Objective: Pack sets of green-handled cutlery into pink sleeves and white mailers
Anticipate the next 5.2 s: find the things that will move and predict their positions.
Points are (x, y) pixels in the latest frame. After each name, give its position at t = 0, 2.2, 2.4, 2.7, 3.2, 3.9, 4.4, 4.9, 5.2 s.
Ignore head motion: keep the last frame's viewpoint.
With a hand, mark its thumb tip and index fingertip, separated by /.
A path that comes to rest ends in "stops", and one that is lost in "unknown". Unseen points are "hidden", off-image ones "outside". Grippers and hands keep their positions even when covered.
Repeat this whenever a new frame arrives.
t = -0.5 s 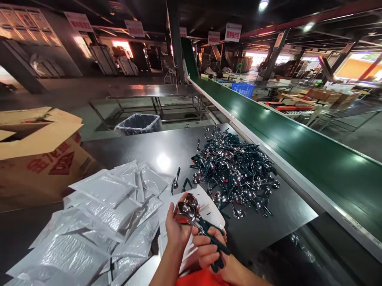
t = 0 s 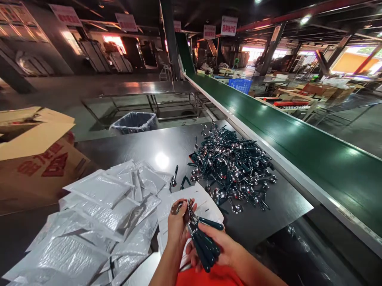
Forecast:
bunch of green-handled spoons: (197, 230) (191, 218) (196, 220) (195, 218) (192, 214) (199, 225) (195, 224) (176, 218) (182, 212)
single green-handled spoon: hidden hidden hidden hidden hidden (206, 200) (206, 200) (205, 199) (202, 212)
left hand: (187, 201)/(182, 200) (167, 204)/(173, 205) (171, 206)/(180, 206) (169, 207)/(181, 206) (170, 203)/(178, 203) (190, 219)/(195, 223) (190, 220)/(196, 231) (172, 222)/(176, 222) (179, 215)/(183, 215)
right hand: (199, 221)/(190, 241) (213, 211)/(207, 211) (215, 205)/(216, 199) (213, 202)/(211, 197) (208, 205)/(205, 203) (209, 207)/(211, 208) (202, 194)/(199, 195) (213, 181)/(214, 185) (215, 193)/(215, 190)

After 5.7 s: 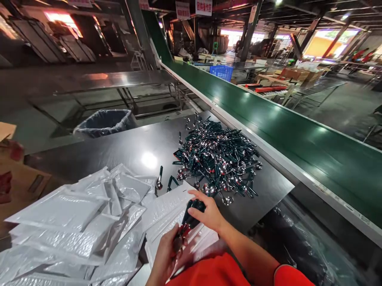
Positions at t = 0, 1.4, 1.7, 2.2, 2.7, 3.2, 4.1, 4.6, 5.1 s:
bunch of green-handled spoons: (188, 222) hidden (179, 224) (177, 229) (181, 234) (184, 234) (189, 240) (190, 227) (206, 212)
white bubble mailer: (173, 212) (173, 212) (173, 212) (173, 212) (173, 212) (173, 212) (173, 212) (173, 212) (182, 218)
right hand: (189, 210)/(187, 194) (194, 219)/(198, 224) (197, 211)/(197, 204) (193, 220)/(192, 209) (196, 221)/(193, 216) (191, 220)/(193, 223) (191, 231)/(183, 219) (194, 211)/(193, 210) (215, 195)/(218, 200)

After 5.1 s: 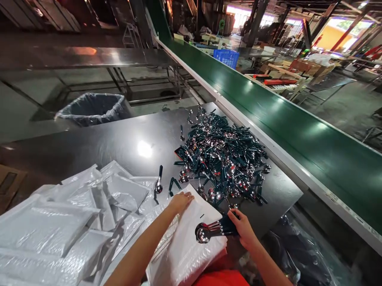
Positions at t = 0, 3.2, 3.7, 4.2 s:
white bubble mailer: (188, 234) hidden hidden (207, 258)

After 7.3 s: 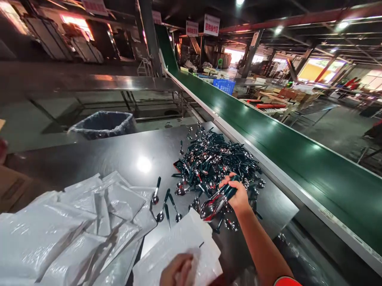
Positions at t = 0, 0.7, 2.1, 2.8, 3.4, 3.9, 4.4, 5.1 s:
bunch of green-handled spoons: (218, 200) (205, 246) (188, 264) (188, 268) (198, 270) (167, 262) (166, 244) (196, 262)
left hand: (190, 254)/(195, 254) (192, 241)/(202, 246) (182, 255)/(182, 265) (181, 265)/(184, 268) (192, 269)/(192, 278) (171, 268)/(173, 279) (161, 252)/(167, 256) (187, 258)/(194, 270)
right hand: (228, 183)/(231, 177) (226, 236)/(216, 207) (213, 262)/(212, 265) (212, 257)/(200, 246) (207, 260)/(196, 239) (218, 219)/(213, 218) (224, 212)/(225, 206) (202, 253)/(199, 223)

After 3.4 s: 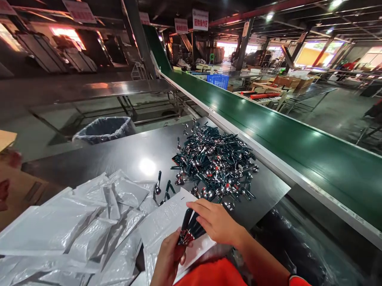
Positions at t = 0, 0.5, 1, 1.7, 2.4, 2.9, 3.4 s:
bunch of green-handled spoons: (190, 228) (168, 230) (167, 218) (190, 226) (190, 219) (206, 208) (200, 190)
white bubble mailer: (173, 232) (173, 232) (173, 232) (173, 232) (173, 232) (183, 234) (174, 222)
left hand: (187, 229)/(188, 238) (171, 233)/(174, 243) (163, 224)/(168, 226) (183, 224)/(191, 234) (180, 207)/(189, 219) (181, 202)/(185, 200) (177, 196)/(178, 200)
right hand: (196, 219)/(187, 204) (213, 198)/(209, 199) (214, 188)/(215, 184) (195, 218)/(192, 196) (200, 199)/(201, 200) (215, 193)/(217, 198) (210, 180)/(212, 187)

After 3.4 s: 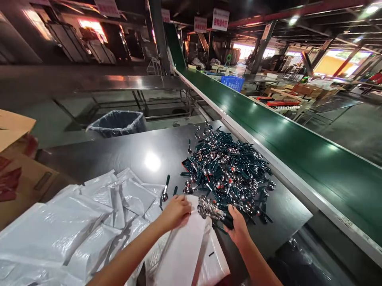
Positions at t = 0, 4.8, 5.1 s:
white bubble mailer: (182, 246) (220, 284) outside
right hand: (228, 203)/(228, 209) (246, 272)/(232, 269) (260, 281)/outside

